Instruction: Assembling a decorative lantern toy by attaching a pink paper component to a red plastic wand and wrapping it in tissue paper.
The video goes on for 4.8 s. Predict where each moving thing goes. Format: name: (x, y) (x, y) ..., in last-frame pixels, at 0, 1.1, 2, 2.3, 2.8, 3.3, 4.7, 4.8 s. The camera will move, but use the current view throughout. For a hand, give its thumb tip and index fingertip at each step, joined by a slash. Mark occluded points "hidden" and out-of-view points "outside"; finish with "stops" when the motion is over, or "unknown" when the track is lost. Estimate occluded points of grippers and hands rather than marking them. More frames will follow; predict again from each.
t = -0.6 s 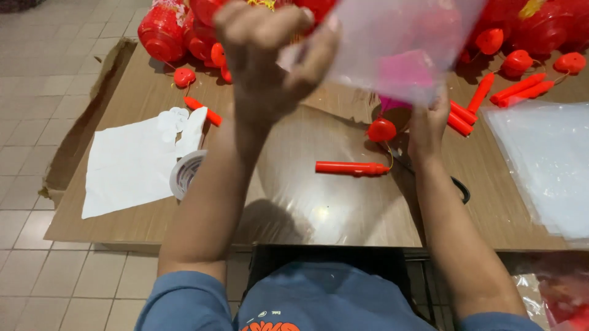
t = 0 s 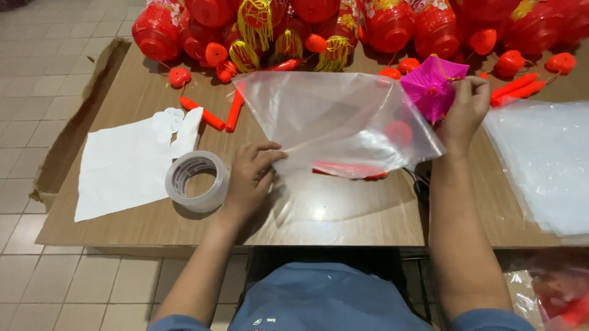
clear plastic bag: (336, 120) (292, 59) (331, 139) (328, 157) (332, 167) (328, 158) (314, 132) (314, 132)
red toy lantern with pink top and attached wand: (433, 90) (466, 121) (442, 128) (470, 133) (458, 143) (456, 147) (474, 92) (460, 81)
left hand: (269, 171)/(285, 157) (225, 109)/(237, 108) (264, 185)/(284, 178) (295, 197)/(300, 175) (288, 165)/(263, 134) (279, 159)/(284, 131) (397, 256)/(415, 205) (397, 255)/(414, 226)
right hand: (461, 84)/(463, 85) (494, 128)/(510, 120) (467, 129)/(477, 123) (510, 140)/(514, 141) (489, 150)/(495, 153) (488, 150)/(493, 151) (521, 119)/(512, 121) (504, 118)/(496, 118)

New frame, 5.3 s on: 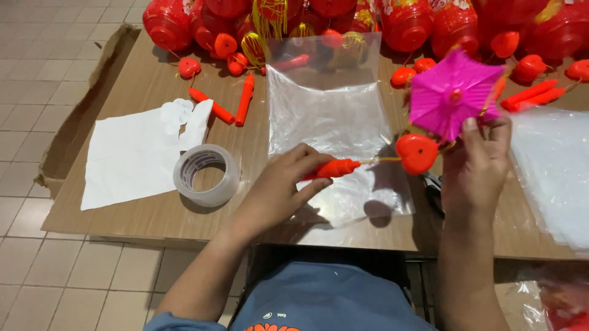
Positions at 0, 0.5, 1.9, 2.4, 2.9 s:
clear plastic bag: (331, 127) (331, 127) (331, 127) (331, 114) (334, 111)
red toy lantern with pink top and attached wand: (455, 97) (387, 155) (442, 157) (367, 185) (360, 194)
left hand: (329, 180)/(335, 165) (351, 167)/(378, 167) (330, 194)/(339, 182) (330, 136)/(342, 140) (355, 130)/(369, 129)
right hand: (468, 122)/(479, 114) (408, 160)/(403, 150) (463, 195)/(480, 161) (390, 219)/(403, 186) (372, 209)/(390, 162)

